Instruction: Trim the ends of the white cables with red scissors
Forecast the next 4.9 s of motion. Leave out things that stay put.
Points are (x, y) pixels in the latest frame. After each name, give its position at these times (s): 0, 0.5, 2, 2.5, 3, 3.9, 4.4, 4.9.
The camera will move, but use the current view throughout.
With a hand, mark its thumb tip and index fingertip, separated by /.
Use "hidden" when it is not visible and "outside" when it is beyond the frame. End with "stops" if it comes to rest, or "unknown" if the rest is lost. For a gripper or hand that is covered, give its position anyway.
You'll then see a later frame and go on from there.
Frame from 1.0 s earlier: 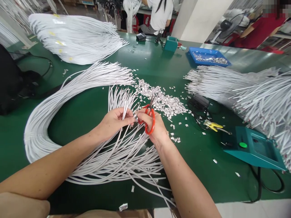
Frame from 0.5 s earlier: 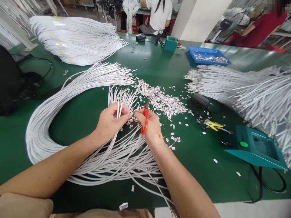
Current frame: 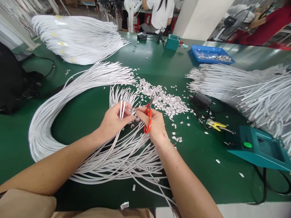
red-handled scissors: (149, 116) (149, 116) (148, 113) (148, 116) (147, 115) (154, 112) (149, 115) (141, 120)
small bunch of white cables: (122, 113) (123, 113) (123, 115) (121, 112) (121, 112) (129, 116) (127, 116) (122, 113)
left hand: (134, 117)/(131, 111) (136, 117)/(134, 115) (135, 118)/(132, 120) (134, 115)/(132, 115) (134, 114)/(132, 114) (137, 115)/(140, 117) (138, 118)/(139, 113) (136, 116)/(132, 112)
right hand: (136, 111)/(136, 111) (137, 112)/(137, 111) (139, 110)/(139, 112) (135, 111)/(136, 110) (136, 110)/(138, 113) (144, 106)/(142, 108) (137, 109)/(138, 115) (137, 117)/(145, 123)

